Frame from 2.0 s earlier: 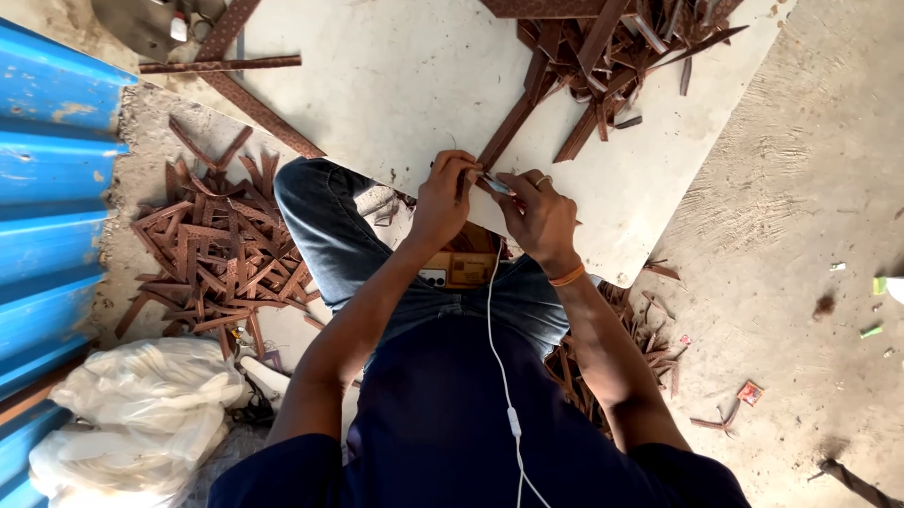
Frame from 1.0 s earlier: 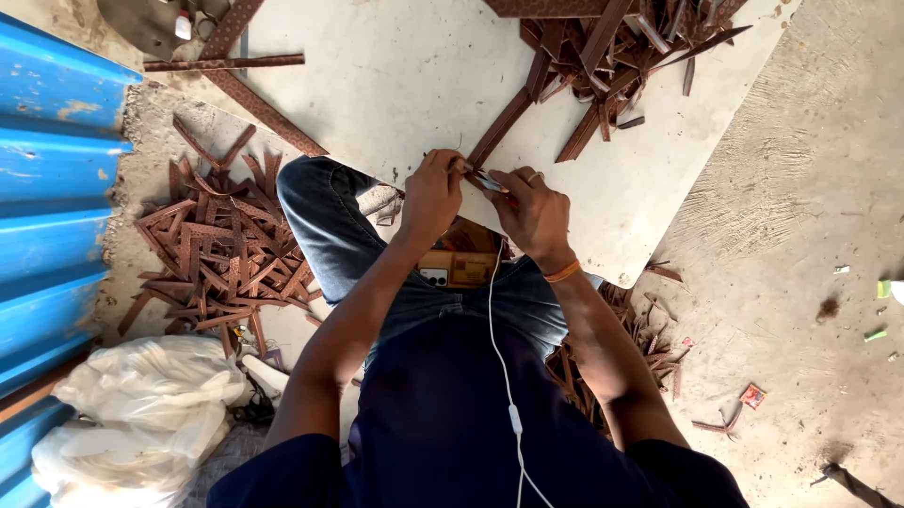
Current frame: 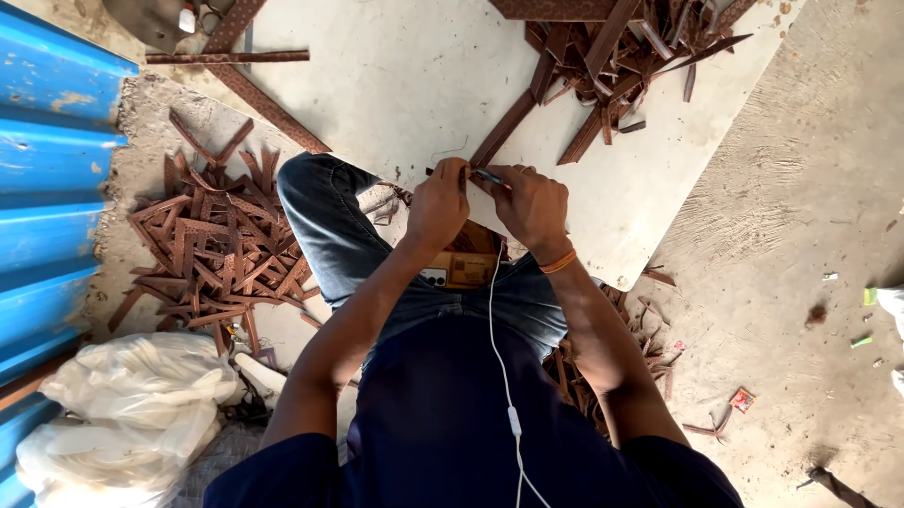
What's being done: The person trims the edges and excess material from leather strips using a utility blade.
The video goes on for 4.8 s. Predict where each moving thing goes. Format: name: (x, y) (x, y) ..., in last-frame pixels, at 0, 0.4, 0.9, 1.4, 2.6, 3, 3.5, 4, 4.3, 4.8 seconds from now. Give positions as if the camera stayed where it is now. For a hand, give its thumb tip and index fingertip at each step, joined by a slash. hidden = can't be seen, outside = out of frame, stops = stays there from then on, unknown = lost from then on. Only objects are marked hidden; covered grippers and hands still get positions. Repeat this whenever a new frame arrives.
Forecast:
red-handled snipping blade: (492, 179) (492, 182) (495, 176) (493, 177) (492, 179) (493, 177) (514, 194) (527, 145) (627, 69) (549, 231)
V-shaped brown leather strap: (484, 152) (483, 151) (483, 151) (485, 151) (482, 152) (486, 156) (491, 162) (261, 253) hidden hidden
thin leather offcut: hidden hidden hidden hidden (454, 168) (428, 161) (364, 218) (440, 223) hidden hidden
V-shaped brown leather strap: hidden hidden hidden hidden hidden hidden hidden hidden (620, 40) (523, 138)
left hand: (462, 182)/(464, 167) (457, 160)/(457, 163) (456, 162)/(458, 165) (456, 162)/(456, 164) (452, 167)/(453, 160) (433, 159)/(445, 162) (382, 214)/(396, 214) (449, 236)/(449, 232) (446, 248)/(449, 243) (484, 199)/(490, 199)
right hand: (489, 181)/(489, 169) (490, 185)/(495, 170) (488, 180)/(495, 168) (489, 179)/(493, 172) (485, 182)/(494, 171) (487, 180)/(496, 173) (502, 199)/(519, 181) (511, 145)/(519, 131) (611, 71)/(632, 62) (533, 233)/(535, 218)

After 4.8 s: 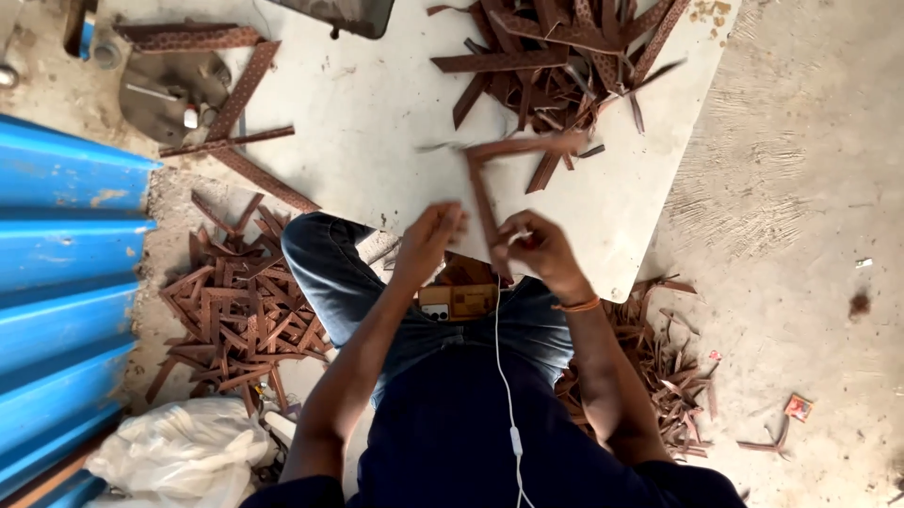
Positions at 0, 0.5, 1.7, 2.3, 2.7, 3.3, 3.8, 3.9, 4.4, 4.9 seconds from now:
red-handled snipping blade: (517, 237) (567, 210) (514, 188) (490, 200) (493, 214) (472, 202) (475, 205) (473, 205) (478, 208) (470, 201)
V-shaped brown leather strap: (477, 155) (425, 165) (450, 173) (460, 173) stops
thin leather offcut: hidden (419, 167) (470, 188) hidden hidden hidden hidden hidden hidden hidden
left hand: (454, 217)/(462, 216) (416, 191)/(436, 201) (459, 206)/(454, 193) (460, 205)/(456, 194) (454, 197)/(454, 194) (456, 200)/(457, 196) (447, 196)/(449, 190) stops
right hand: (502, 241)/(501, 227) (542, 210)/(540, 205) (500, 190)/(509, 171) (465, 208)/(464, 198) (478, 210)/(483, 191) (473, 204)/(471, 194) stops

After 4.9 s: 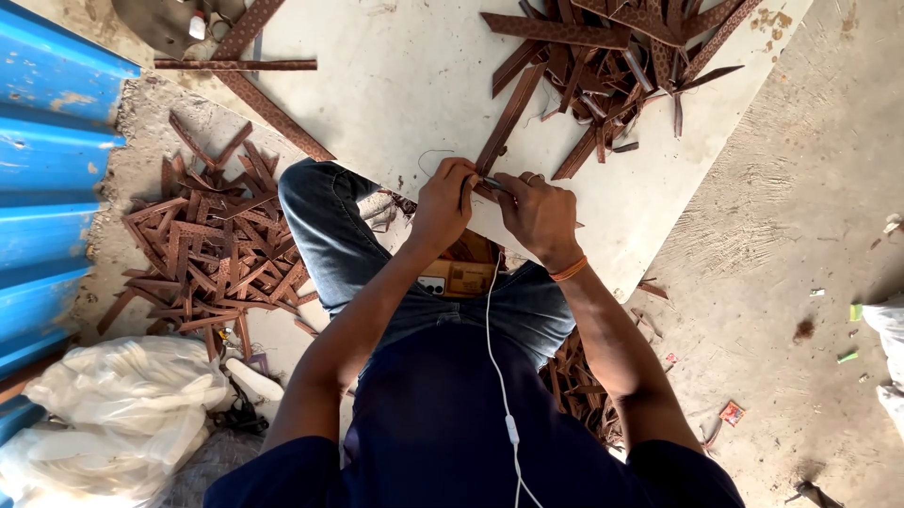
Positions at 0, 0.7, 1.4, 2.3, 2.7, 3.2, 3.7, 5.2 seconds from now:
left hand: (473, 179)/(472, 176) (471, 178)/(473, 174) (473, 176)/(473, 172) (457, 175)/(461, 173) stops

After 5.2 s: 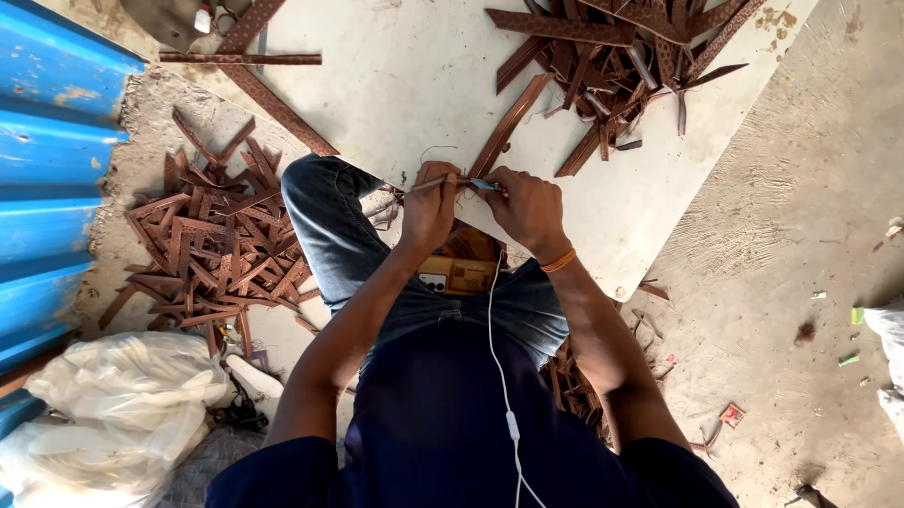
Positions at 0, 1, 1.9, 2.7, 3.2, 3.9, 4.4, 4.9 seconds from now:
red-handled snipping blade: (487, 186) (468, 237) (467, 215) (545, 195) (543, 189) (545, 180) (547, 170) (544, 177)
V-shaped brown leather strap: (480, 167) (446, 205) (161, 304) hidden hidden hidden hidden hidden
thin leather offcut: (435, 182) (373, 196) (426, 250) hidden hidden hidden hidden hidden
left hand: (451, 176)/(457, 175) (380, 191)/(386, 190) (449, 275)/(455, 268) (626, 489)/(661, 497) (660, 375)/(690, 361) outside outside (508, 28)/(503, 35)
right hand: (480, 190)/(489, 182) (460, 245)/(462, 217) (450, 238)/(445, 194) (533, 185)/(533, 181) (536, 180)/(536, 174) (537, 172)/(542, 166) stops

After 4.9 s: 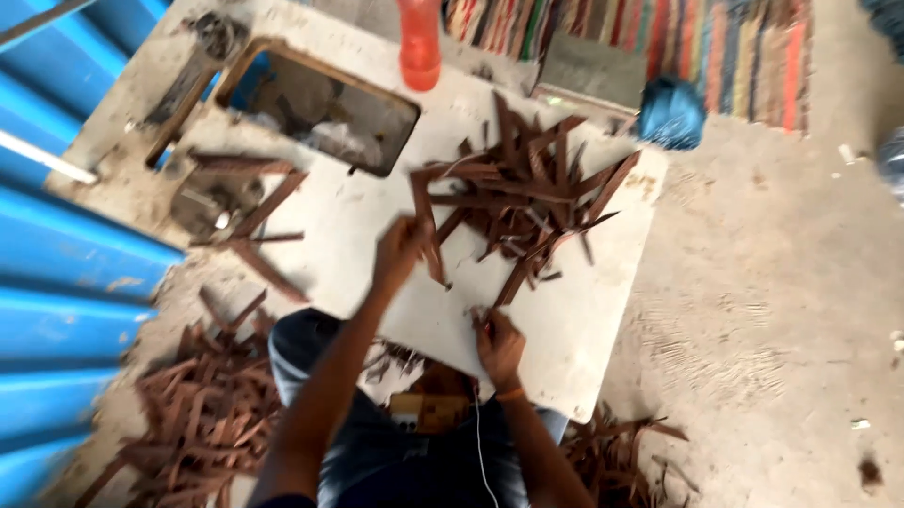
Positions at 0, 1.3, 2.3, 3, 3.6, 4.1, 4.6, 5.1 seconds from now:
red-handled snipping blade: (484, 323) (455, 326) (465, 336) (456, 340) (450, 330) stops
V-shaped brown leather strap: (421, 181) (452, 301) (442, 316) stops
left hand: (430, 225)/(431, 228) (436, 339)/(437, 327) (443, 340)/(435, 327) (436, 321)/(436, 324) (437, 321)/(435, 323) (440, 337)/(443, 326) (432, 319)/(431, 317) (439, 341)/(437, 329)
right hand: (477, 316)/(483, 320) (444, 320)/(457, 315) (449, 333)/(458, 335) (451, 338)/(456, 326) stops

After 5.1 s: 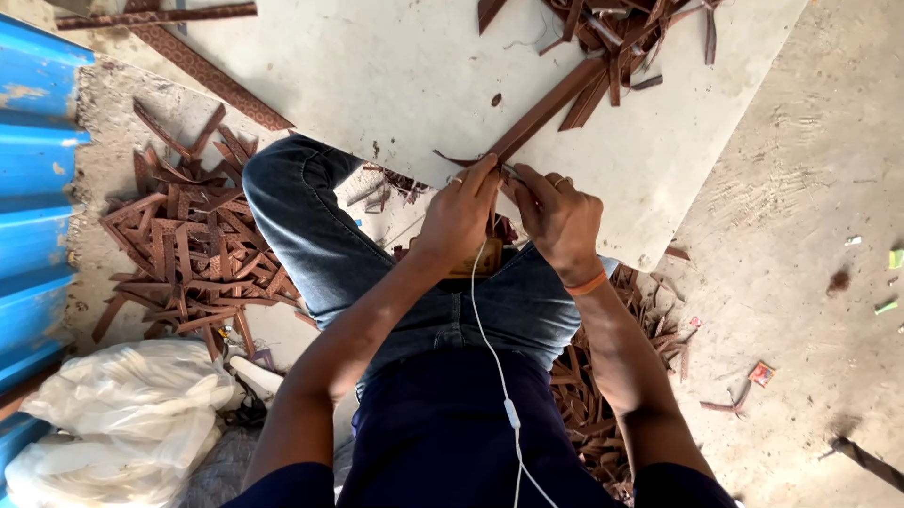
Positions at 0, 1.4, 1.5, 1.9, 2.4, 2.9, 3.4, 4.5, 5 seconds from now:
left hand: (493, 188)/(491, 172) (486, 173)/(486, 164) (486, 175)/(486, 163) (480, 169)/(478, 162) (479, 192)/(483, 172) (484, 177)/(483, 167) (479, 166)/(476, 162) (465, 161)/(470, 162) (461, 157)/(469, 162)
right hand: (518, 181)/(522, 165) (511, 187)/(517, 172) (510, 183)/(515, 170) (512, 188)/(519, 170) (511, 185)/(513, 174) (513, 189)/(514, 176) (511, 189)/(516, 175) (507, 183)/(515, 182) (498, 183)/(513, 177)

